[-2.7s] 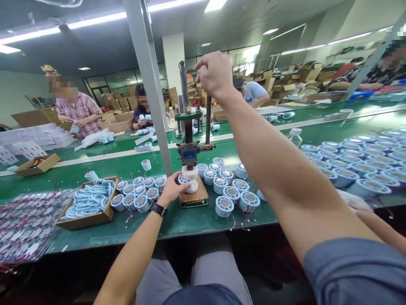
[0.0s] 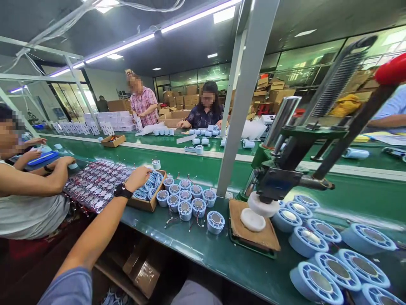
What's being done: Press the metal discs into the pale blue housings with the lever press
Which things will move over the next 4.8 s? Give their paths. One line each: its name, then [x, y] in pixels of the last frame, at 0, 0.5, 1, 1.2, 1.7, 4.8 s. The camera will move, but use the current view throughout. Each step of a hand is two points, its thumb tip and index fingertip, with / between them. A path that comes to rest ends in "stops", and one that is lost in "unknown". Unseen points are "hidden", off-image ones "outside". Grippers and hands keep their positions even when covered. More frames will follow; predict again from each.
pale blue housing: [216, 222] [215, 225] [233, 253] [236, 254] [243, 256] [258, 216]
pale blue slotted ring: hidden hidden [153, 172] [185, 206] [220, 242] hidden
left hand: [150, 174]/[153, 173] [153, 177]/[157, 174] [151, 171]/[152, 167] [181, 199]/[182, 196] [218, 254]/[227, 231] [266, 218]/[264, 203]

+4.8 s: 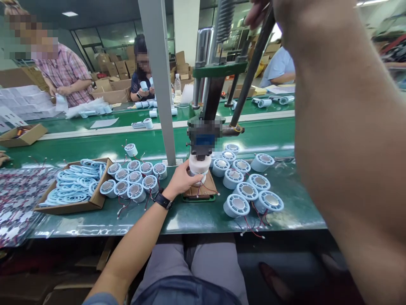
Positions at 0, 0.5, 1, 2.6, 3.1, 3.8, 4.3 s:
pale blue housing: [198, 175] [197, 176] [197, 176] [299, 198] [297, 194] stops
pale blue housing: [131, 150] [131, 150] [137, 146] [163, 192] [167, 190] [177, 215] [177, 213]
pale blue slotted ring: hidden hidden hidden [126, 198] [157, 218] [176, 210] [175, 208]
left hand: [203, 175]/[201, 163] [135, 144]/[133, 132] [141, 142]/[139, 140] [124, 195]/[128, 189] [157, 227]/[162, 206] [176, 222]/[174, 194] [178, 219]/[170, 195]

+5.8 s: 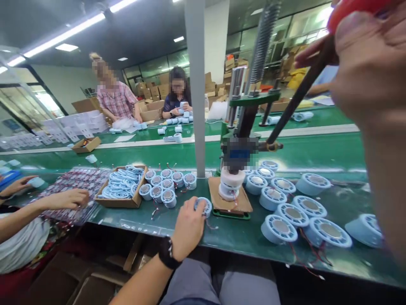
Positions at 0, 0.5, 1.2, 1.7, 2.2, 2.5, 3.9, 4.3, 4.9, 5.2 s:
press lever with red knob: [303, 89] [283, 100] [283, 100] [283, 100] [283, 100] [283, 100] [291, 89] stops
pale blue housing: [230, 189] [232, 186] outside [364, 224] stops
pale blue housing: [203, 207] [202, 200] [202, 200] [202, 200] [211, 222] [205, 226] [230, 187] [231, 190] [231, 190] [230, 186]
pale blue housing: [169, 198] [169, 198] [169, 198] [169, 198] [169, 198] [169, 198] [169, 198] [170, 198] [203, 194] [203, 194]
pale blue slotted ring: hidden hidden outside [382, 226] stops
pale blue slotted ring: hidden hidden [127, 175] [182, 220] [182, 220] [203, 222] hidden hidden hidden hidden
left hand: [199, 217]/[206, 202] [133, 186]/[133, 186] [128, 177]/[128, 175] [177, 218]/[183, 210] [184, 226]/[182, 208] [202, 229]/[200, 203] [235, 192]/[230, 175] [182, 213]/[181, 197] [145, 177]/[148, 172] [135, 172]/[136, 170]
right hand: [377, 29]/[305, 85] [221, 184]/[244, 169] [386, 247]/outside [249, 216]/[246, 196] [206, 224]/[204, 209] [206, 227]/[208, 208] [395, 2]/[327, 49] unknown

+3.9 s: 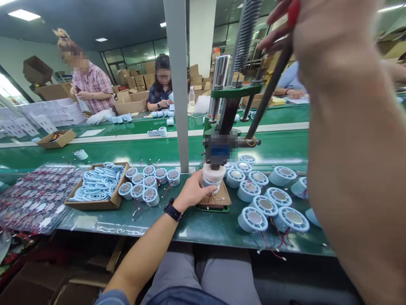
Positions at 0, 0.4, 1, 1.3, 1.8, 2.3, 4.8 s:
press lever with red knob: [270, 85] [270, 84] [271, 84] [271, 84] [271, 84] [271, 84] [305, 151]
pale blue housing: [212, 183] [212, 185] [212, 185] [212, 182] [296, 241] [319, 223] [325, 219]
pale blue housing: [151, 197] [152, 197] [186, 191] stops
pale blue slotted ring: hidden hidden hidden hidden [303, 243] [323, 220] hidden
left hand: [216, 188]/[212, 171] [165, 211]/[164, 196] [124, 177]/[129, 170] [114, 171]/[116, 168] [165, 209]/[169, 201] [170, 218]/[172, 203] [175, 191]/[182, 181]

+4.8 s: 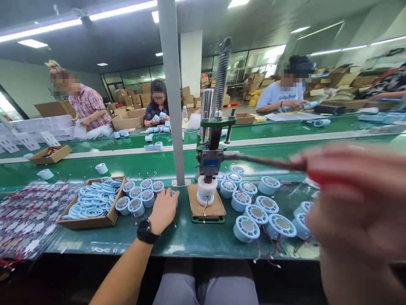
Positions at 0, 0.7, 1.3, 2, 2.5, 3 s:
press lever with red knob: [273, 163] [241, 117] stops
pale blue housing: [206, 196] [208, 192] [232, 237] [238, 221] stops
pale blue housing: [169, 195] [177, 212] [177, 212] [177, 212] [177, 212] [174, 223]
pale blue slotted ring: hidden hidden [232, 235] [242, 219] stops
pale blue slotted ring: hidden hidden [153, 227] [157, 225] [157, 229] [168, 228]
left hand: [172, 203]/[178, 193] [116, 189]/[120, 186] [148, 222]/[151, 217] [160, 233]/[159, 213] [160, 237]/[157, 208] [168, 235]/[159, 209]
right hand: [308, 153]/[282, 159] [199, 190]/[221, 178] [225, 243]/[221, 229] [249, 225]/[242, 212] [227, 228]/[221, 207] [178, 230]/[177, 210]

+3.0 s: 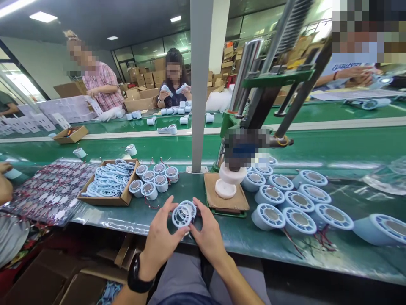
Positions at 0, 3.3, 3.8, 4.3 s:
pale blue housing: [188, 211] [230, 187] [268, 194] [352, 210]
pale blue slotted ring: [181, 216] [233, 184] [271, 192] [354, 208]
pale blue slotted ring: hidden hidden [116, 157] [181, 217]
left hand: [181, 223]/[172, 196] [122, 164]/[125, 164] [111, 156]/[112, 154] [174, 214]/[180, 205]
right hand: [193, 219]/[192, 198] [218, 183]/[245, 167] unknown

